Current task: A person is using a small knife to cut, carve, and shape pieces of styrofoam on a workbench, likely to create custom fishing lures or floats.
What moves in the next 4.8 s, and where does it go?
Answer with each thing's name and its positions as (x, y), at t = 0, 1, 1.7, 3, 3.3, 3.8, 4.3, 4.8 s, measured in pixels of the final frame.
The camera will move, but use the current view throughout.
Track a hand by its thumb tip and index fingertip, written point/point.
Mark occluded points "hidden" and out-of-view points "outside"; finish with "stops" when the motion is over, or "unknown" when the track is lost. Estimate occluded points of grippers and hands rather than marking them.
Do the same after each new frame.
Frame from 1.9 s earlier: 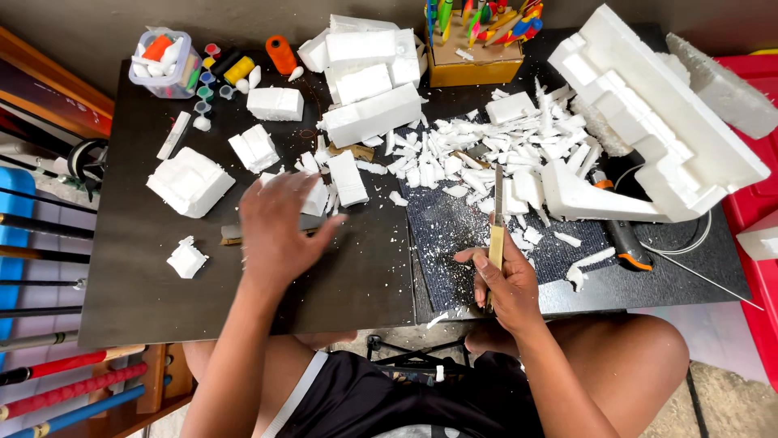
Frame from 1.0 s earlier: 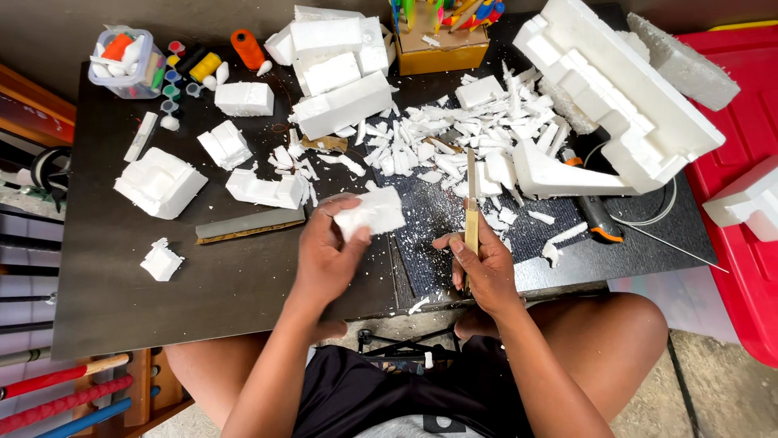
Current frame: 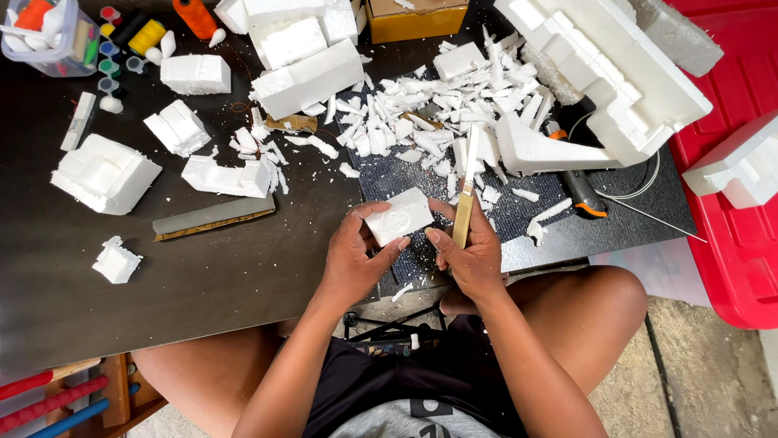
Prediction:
small rectangular styrofoam block: (399, 217) (401, 224) (399, 224) (365, 189) (248, 15) hidden hidden hidden
left hand: (402, 241)/(384, 209) (406, 247)/(390, 212) (401, 242)/(374, 189) (359, 213)/(336, 176) outside (126, 199)/(128, 180) (147, 229)/(131, 209) (118, 238)/(126, 246)
right hand: (431, 232)/(463, 183) (442, 217)/(471, 178) (440, 221)/(465, 181) (431, 229)/(452, 186) (434, 228)/(452, 184) (435, 227)/(446, 186) stops

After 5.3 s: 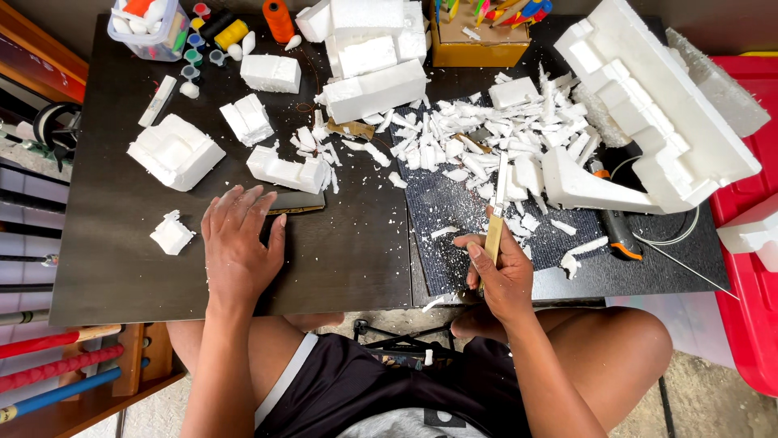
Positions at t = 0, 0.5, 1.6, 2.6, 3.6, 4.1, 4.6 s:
left hand: (281, 214)/(271, 196) (308, 217)/(309, 205) (434, 250)/(438, 244) (429, 361)/(431, 344) (433, 210)/(394, 169) (432, 183)/(421, 150) (445, 165)/(426, 133)
right hand: (473, 246)/(488, 210) (475, 248)/(490, 210) (480, 245)/(495, 208) (488, 243)/(499, 208) stops

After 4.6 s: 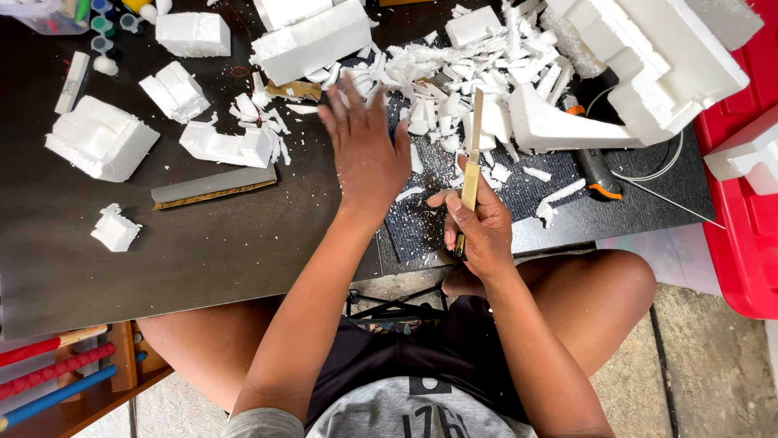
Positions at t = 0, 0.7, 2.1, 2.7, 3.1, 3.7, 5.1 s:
yellow-handled utility knife: (472, 172) (473, 173) (473, 172) (464, 162) (467, 144) (445, 160) (420, 181)
pile of styrofoam scraps: (450, 85) (474, 85) stops
left hand: (402, 119)/(377, 84) (417, 114)/(424, 79) (389, 173)/(392, 164) (353, 164)/(417, 143) (341, 137)/(395, 101) (440, 191)/(442, 160) (434, 211)/(433, 155)
right hand: (452, 198)/(460, 158) (454, 198)/(462, 159) (454, 199)/(465, 159) (447, 190)/(458, 148) (460, 168)/(465, 129) (447, 190)/(455, 158) (426, 222)/(438, 176)

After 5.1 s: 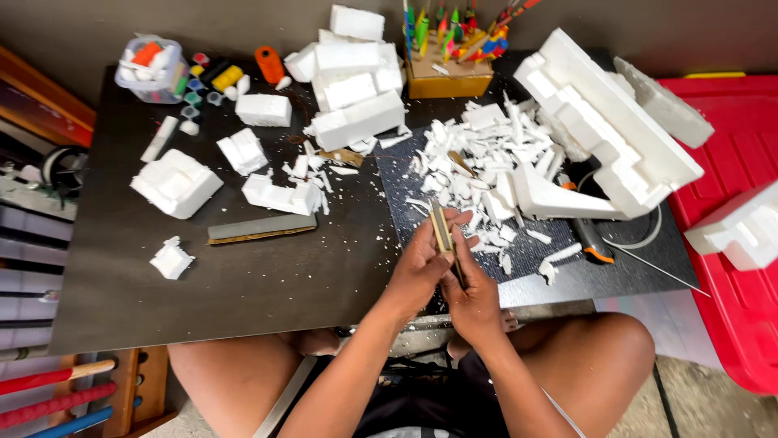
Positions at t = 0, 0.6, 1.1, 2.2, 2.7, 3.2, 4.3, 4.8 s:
yellow-handled utility knife: (442, 234) (474, 220) (441, 192) (429, 206) (430, 208) (430, 217) (449, 199) (472, 211)
notched styrofoam piece: (282, 196) (282, 196) (282, 196) (282, 196) (282, 196) (286, 197) (384, 215) (416, 201)
left hand: (454, 259)/(454, 213) (291, 225)/(289, 205) (232, 236)/(235, 221) (337, 65)/(320, 37) (275, 70)/(258, 48) (269, 205)/(253, 183) (376, 210)/(356, 186) (424, 210)/(390, 160)
right hand: (445, 270)/(458, 231) (472, 238)/(481, 206) (460, 209)/(451, 194) (450, 220)/(436, 237) (446, 229)/(437, 243) (442, 236)/(431, 236) (467, 223)/(449, 229) (486, 230)/(466, 219)

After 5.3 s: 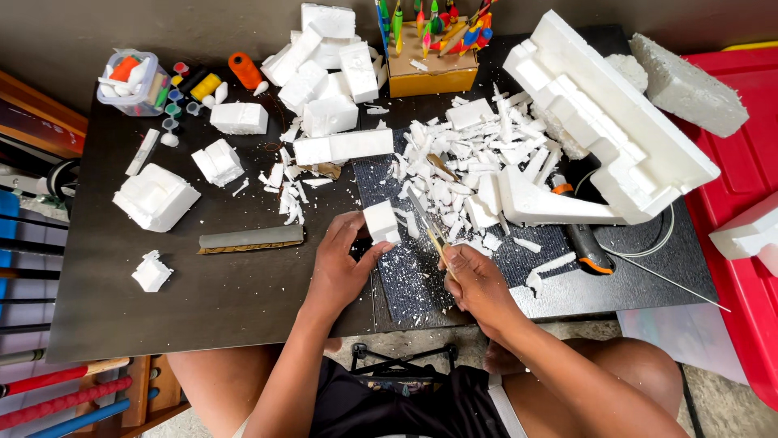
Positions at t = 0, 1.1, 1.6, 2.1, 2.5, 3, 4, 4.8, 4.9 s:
yellow-handled utility knife: (435, 241) (420, 279) (414, 284) (402, 284) (401, 282) (401, 284) (402, 272) (404, 282) (405, 285)
notched styrofoam piece: (382, 224) (385, 220) (386, 224) (393, 225) (395, 225) (396, 225) (399, 225) stops
left hand: (389, 245)/(370, 219) (389, 249)/(366, 225) (387, 252)/(367, 227) (388, 254)/(369, 231) stops
right hand: (451, 248)/(439, 267) (424, 297)/(423, 288) (412, 299)/(417, 275) (412, 305)/(407, 285) (414, 303)/(407, 282) (412, 304)/(405, 283) (412, 292)/(408, 268) (413, 307)/(410, 282) (414, 311)/(411, 286)

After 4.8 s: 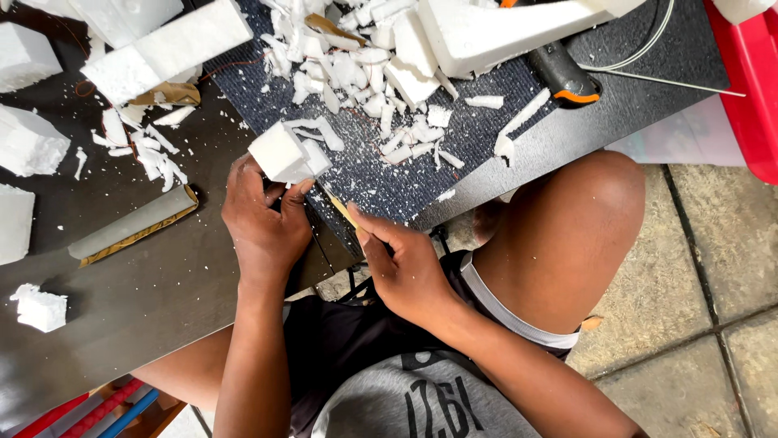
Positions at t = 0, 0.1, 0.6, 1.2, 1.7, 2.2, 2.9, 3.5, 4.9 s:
yellow-handled utility knife: (340, 209) (343, 212) (368, 239) (336, 207) (332, 195) (350, 213) (346, 205) (367, 207) (347, 225)
notched styrofoam piece: (287, 153) (287, 153) (281, 150) (283, 152) (284, 154) (283, 151) (273, 153) (289, 174) (302, 182)
left hand: (309, 171)/(273, 160) (308, 173)/(273, 161) (311, 169)/(272, 160) (309, 171)/(272, 162) (311, 172)/(271, 167) (311, 173)/(271, 165) (311, 173)/(267, 163) (288, 199)/(244, 140) (322, 197)/(290, 178)
right hand: (362, 235)/(348, 206) (365, 238)/(351, 210) (387, 262)/(372, 236) (355, 227)/(342, 201) (356, 216)/(337, 192) (369, 228)/(352, 205) (363, 222)/(344, 197) (388, 238)/(373, 202) (366, 247)/(351, 218)

